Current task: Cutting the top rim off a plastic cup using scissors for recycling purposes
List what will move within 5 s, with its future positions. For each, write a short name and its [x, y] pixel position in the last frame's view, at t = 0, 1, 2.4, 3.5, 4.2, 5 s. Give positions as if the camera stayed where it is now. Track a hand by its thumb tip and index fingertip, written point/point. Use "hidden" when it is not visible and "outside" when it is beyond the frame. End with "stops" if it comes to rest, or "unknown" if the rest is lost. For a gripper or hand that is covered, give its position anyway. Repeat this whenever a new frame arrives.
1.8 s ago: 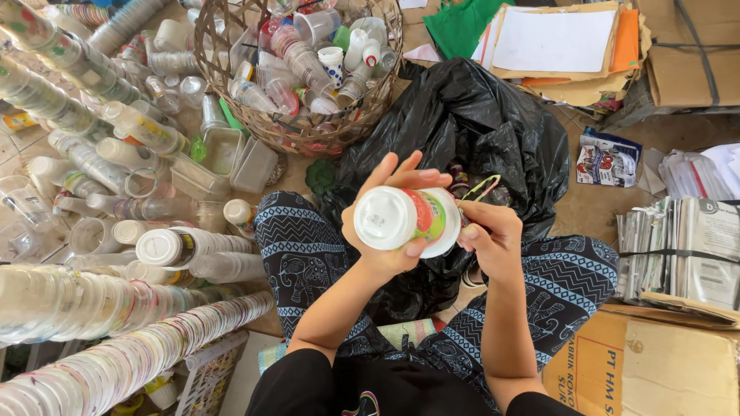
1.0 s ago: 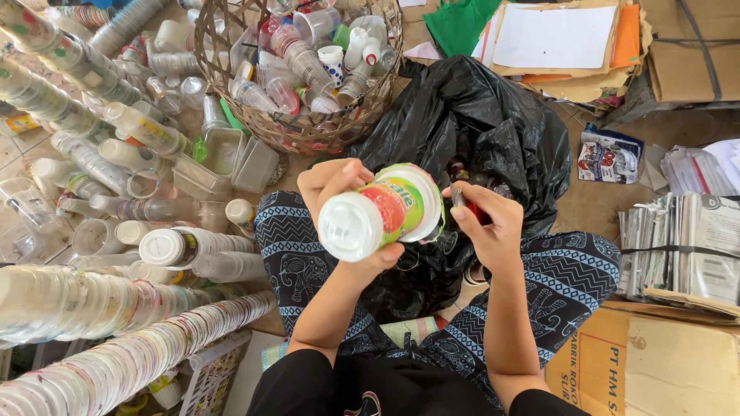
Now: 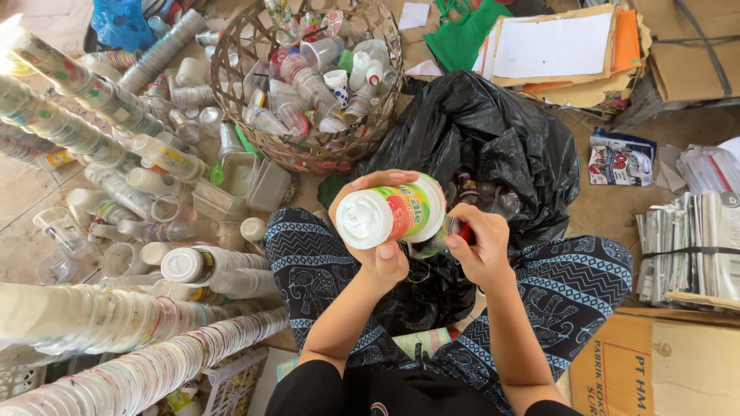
white plastic cup with green and red label: [393, 214] [380, 217] [403, 220] [399, 226] [388, 228] [384, 226]
red utility knife: [462, 231] [451, 237] [466, 232] [468, 236] [459, 247] [455, 244]
left hand: [392, 257]/[366, 181] [366, 257]/[342, 185] [414, 246]/[390, 186] [402, 261]/[393, 195] [397, 259]/[369, 203] [381, 250]/[365, 195]
right hand: [448, 236]/[446, 227] [434, 238]/[439, 240] [455, 239]/[455, 239] [462, 240]/[455, 249] [451, 257]/[443, 252] [449, 249]/[439, 244]

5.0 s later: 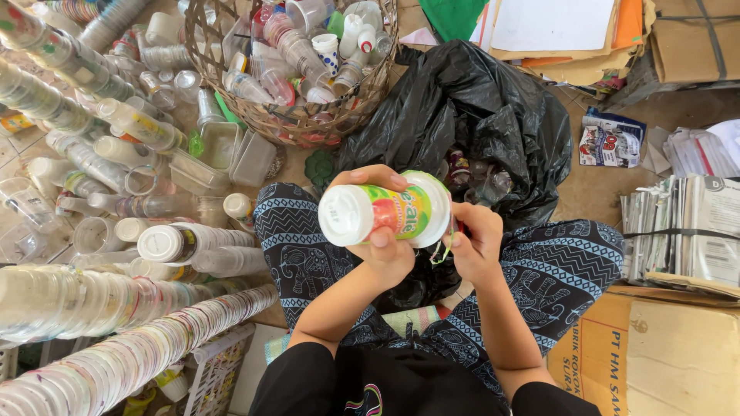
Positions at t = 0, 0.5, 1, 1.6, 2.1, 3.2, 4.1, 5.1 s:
white plastic cup with green and red label: [386, 213] [387, 210] [387, 210] [384, 206] [391, 200] [382, 198] [373, 200] [367, 182]
red utility knife: [458, 229] [455, 234] [458, 230] [456, 228] [457, 217] [448, 214] [437, 227] [436, 215]
left hand: [383, 239]/[364, 177] [393, 234]/[357, 175] [401, 210]/[356, 173] [398, 208]/[356, 172] [409, 197]/[362, 169] [413, 206]/[348, 163] [383, 234]/[309, 155] [361, 195]/[310, 145]
right hand: [453, 235]/[441, 229] [438, 246]/[435, 228] [444, 239]/[440, 221] [443, 236]/[433, 221] [452, 219]/[438, 219] [441, 217]/[433, 219] [421, 239]/[422, 228] [416, 218]/[420, 210]

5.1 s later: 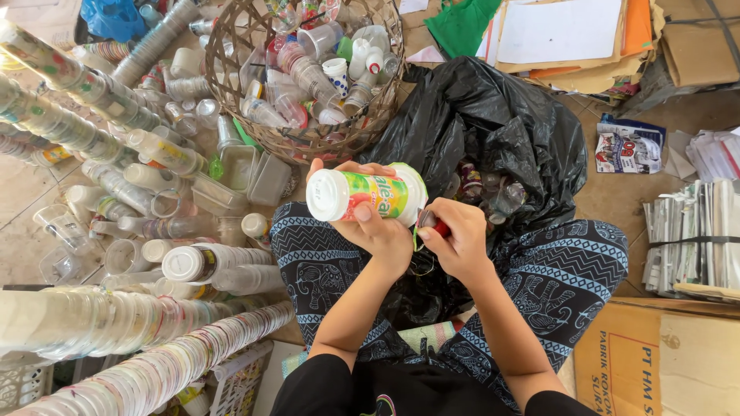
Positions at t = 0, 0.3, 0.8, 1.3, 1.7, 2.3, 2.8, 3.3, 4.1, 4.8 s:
white plastic cup with green and red label: [368, 195] [373, 195] [375, 196] [371, 202] [381, 207] [388, 211] [399, 224] [393, 223] [404, 228] [391, 208]
red utility knife: [437, 225] [439, 219] [448, 217] [449, 228] [453, 225] [459, 225] [468, 228] [462, 233] [464, 230] [453, 231]
left hand: [361, 208]/[314, 163] [373, 209]/[317, 168] [373, 206]/[323, 163] [366, 218]/[320, 163] [387, 225]/[333, 169] [404, 217]/[348, 167] [419, 250]/[375, 180] [415, 264]/[388, 185] [423, 261]/[408, 180] [426, 234]/[388, 165]
right hand: [417, 229]/[422, 221] [422, 218]/[429, 222] [428, 215]/[436, 217] [431, 231]/[438, 231] [439, 228]/[440, 228] [449, 229]/[440, 225] [458, 233]/[449, 235] [455, 238]/[449, 243] [464, 229]/[449, 237] [442, 228]/[440, 234]

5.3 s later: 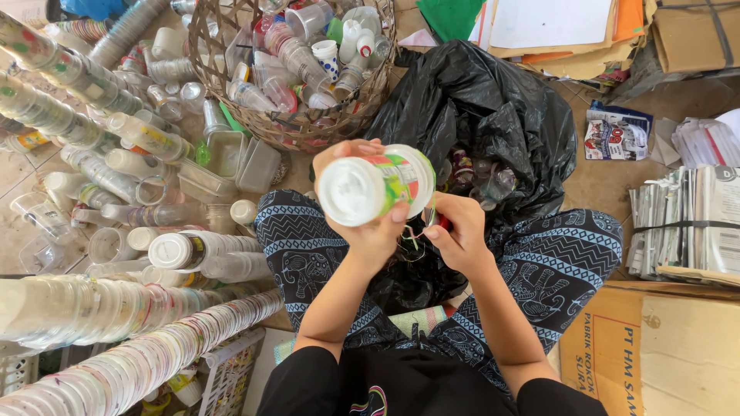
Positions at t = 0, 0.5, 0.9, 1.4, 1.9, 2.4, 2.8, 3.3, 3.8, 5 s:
white plastic cup with green and red label: [378, 186] [370, 200] [383, 211] [372, 202] [360, 181] [358, 173] [356, 169] [364, 177] [335, 181] [350, 181]
red utility knife: [439, 220] [445, 224] [455, 222] [446, 219] [434, 202] [422, 196] [424, 201] [426, 202] [426, 192] [450, 198]
left hand: [413, 202]/[339, 144] [374, 220]/[309, 156] [423, 222]/[354, 163] [400, 210]/[335, 145] [382, 185]/[326, 125] [382, 174]/[333, 116] [386, 172]/[335, 113] [393, 179]/[336, 122] [362, 176]/[282, 131] [385, 183]/[319, 130]
right hand: [425, 227]/[424, 222] [432, 234]/[425, 219] [443, 226]/[441, 223] [436, 225]/[429, 223] [422, 204]/[420, 217] [420, 190]/[417, 208] [424, 191]/[417, 205] [429, 190]/[419, 203] [428, 159]/[418, 179] [418, 194]/[420, 195]

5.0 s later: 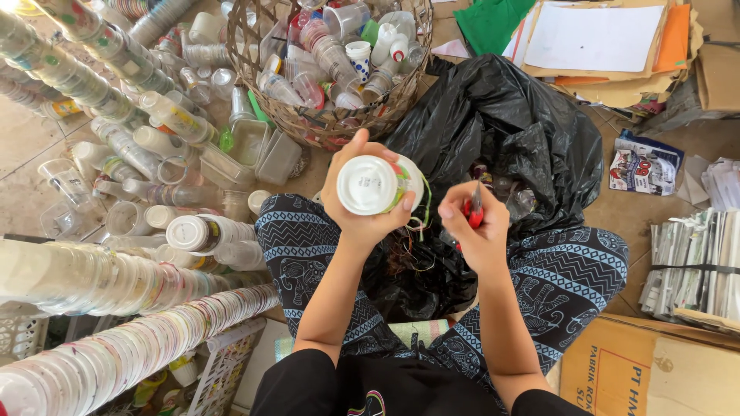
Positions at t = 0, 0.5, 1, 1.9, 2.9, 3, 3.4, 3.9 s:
white plastic cup with green and red label: [382, 185] [378, 198] [396, 195] [382, 187] [393, 192] [397, 195] [405, 199] [403, 194]
red utility knife: [474, 214] [432, 226] [453, 223] [444, 217] [455, 219] [460, 218] [467, 218] [458, 221]
left hand: [415, 191]/[358, 132] [411, 201]/[344, 150] [418, 189]/[375, 153] [397, 179]/[356, 140] [410, 190]/[365, 143] [415, 194]/[367, 141] [427, 202]/[383, 144] [435, 209]/[392, 136]
right hand: [442, 206]/[443, 207] [447, 226]/[417, 234] [452, 229]/[443, 239] [443, 222]/[439, 239] [456, 222]/[450, 236] [458, 222]/[445, 233] [472, 220]/[456, 224] [459, 212]/[441, 224]

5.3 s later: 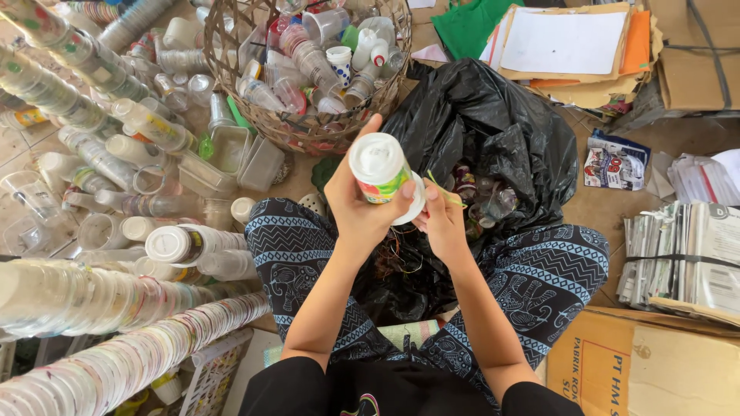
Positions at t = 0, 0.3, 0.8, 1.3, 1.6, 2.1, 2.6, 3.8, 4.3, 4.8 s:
white plastic cup with green and red label: [386, 177] [378, 172] [350, 175] [340, 174] [369, 161] [390, 192] [383, 210] [400, 208] [366, 185] [403, 155]
red utility knife: [428, 211] [425, 210] [414, 224] [425, 219] [440, 234] [454, 218] [462, 219] [476, 218] [470, 229] [476, 199]
left hand: [419, 180]/[378, 127] [407, 173]/[372, 127] [385, 185]/[331, 118] [372, 185]/[318, 121] [356, 155]/[371, 113] [418, 193]/[384, 153] [413, 208]/[370, 180] [439, 214]/[408, 180] [403, 181]/[363, 155] [410, 166]/[386, 125]
right hand: [433, 184]/[426, 213] [435, 186]/[423, 214] [428, 165]/[422, 210] [463, 169]/[389, 177] [465, 226]/[424, 223] [456, 224]/[439, 223] [464, 224]/[445, 225] [448, 206]/[448, 203] [434, 219]/[432, 224] [442, 186]/[448, 180]

